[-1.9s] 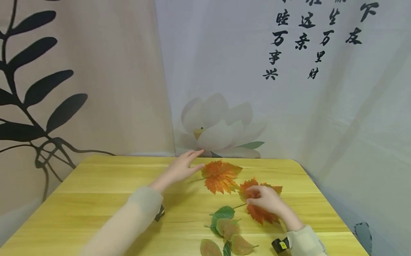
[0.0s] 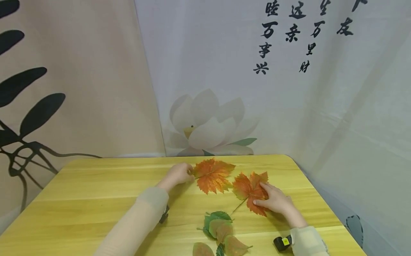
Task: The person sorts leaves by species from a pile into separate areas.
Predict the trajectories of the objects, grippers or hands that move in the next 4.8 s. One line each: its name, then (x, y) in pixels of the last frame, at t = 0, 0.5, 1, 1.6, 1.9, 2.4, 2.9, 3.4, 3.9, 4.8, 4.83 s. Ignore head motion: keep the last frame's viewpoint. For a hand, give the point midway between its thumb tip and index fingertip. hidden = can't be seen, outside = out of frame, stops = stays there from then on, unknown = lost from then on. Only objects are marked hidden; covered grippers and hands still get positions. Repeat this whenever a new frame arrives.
orange maple leaf: (213, 175) (214, 175) (214, 177) (217, 179) (220, 180) (217, 178) (207, 167) (181, 163) (150, 167) (111, 176) (110, 176)
left hand: (190, 176) (190, 180) (187, 179) (196, 183) (199, 185) (197, 183) (186, 175) (160, 176) (130, 182) (92, 193) (91, 193)

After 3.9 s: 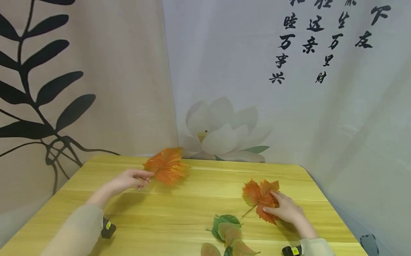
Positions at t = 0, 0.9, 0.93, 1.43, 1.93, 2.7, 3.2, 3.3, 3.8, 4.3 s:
orange maple leaf: (166, 166) (130, 172) (129, 172) (113, 179) (112, 181) (114, 180) (112, 185) (112, 185) (113, 185) (115, 184)
left hand: (147, 178) (113, 186) (112, 186) (97, 194) (95, 198) (98, 189) (106, 170) (106, 173) (106, 183) (107, 184)

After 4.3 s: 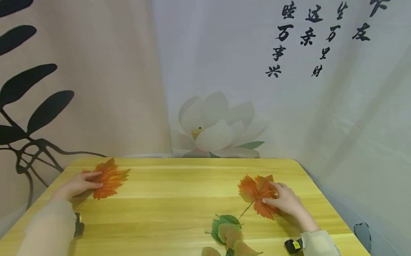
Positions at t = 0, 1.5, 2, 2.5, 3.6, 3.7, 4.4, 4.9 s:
orange maple leaf: (258, 194) (253, 183) (253, 184) (248, 186) (245, 181) (244, 180) (243, 175) (237, 164)
right hand: (261, 190) (250, 194) (258, 204) (259, 205) (252, 195) (249, 195) (241, 191) (233, 185)

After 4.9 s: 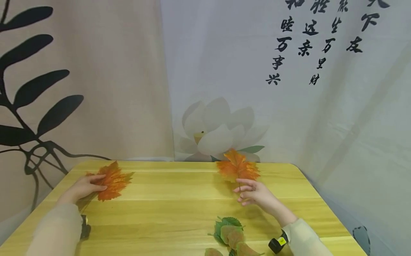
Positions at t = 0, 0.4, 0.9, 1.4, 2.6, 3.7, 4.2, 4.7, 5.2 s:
orange maple leaf: (238, 167) (220, 164) (195, 161) (172, 165) (153, 179) stops
left hand: (102, 180) (102, 180) (102, 181) (102, 181) (100, 181) (106, 169) (141, 166) (183, 188) (209, 216)
right hand: (234, 187) (218, 184) (191, 184) (165, 188) (139, 200) (146, 198) (193, 188) (225, 201) (232, 210)

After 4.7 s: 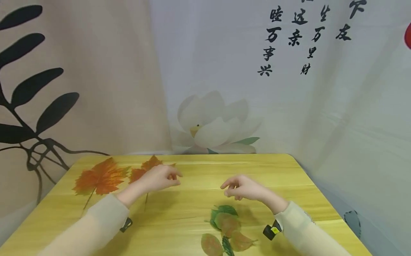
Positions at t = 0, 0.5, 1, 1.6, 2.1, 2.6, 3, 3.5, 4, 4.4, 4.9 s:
small green leaf: (215, 218) (215, 218) (215, 218) (215, 217) (218, 214) (218, 205) (216, 204) (210, 199) (209, 197) (209, 182) (193, 164)
small green leaf: (227, 210) (227, 210) (227, 210) (227, 210) (234, 202) (234, 196) (237, 194) (235, 192) (235, 197) stops
left hand: (179, 180) (205, 205) (214, 212) (213, 214) (214, 209) (210, 199) (208, 196) (210, 190) (210, 188) (206, 177) (190, 159)
right hand: (219, 191) (226, 199) (224, 205) (228, 210) (230, 200) (232, 192) (232, 190) (234, 189) (232, 192) stops

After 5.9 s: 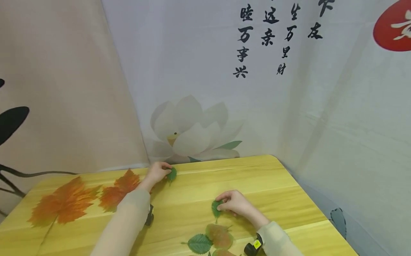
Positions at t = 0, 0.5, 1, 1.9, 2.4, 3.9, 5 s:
small green leaf: (217, 208) (218, 209) (217, 208) (200, 179) (192, 172) (185, 173) (185, 173)
left hand: (168, 169) (171, 174) (170, 175) (170, 177) (170, 176) stops
right hand: (212, 205) (213, 206) (212, 206) (196, 179) (187, 170) (181, 173) (181, 169)

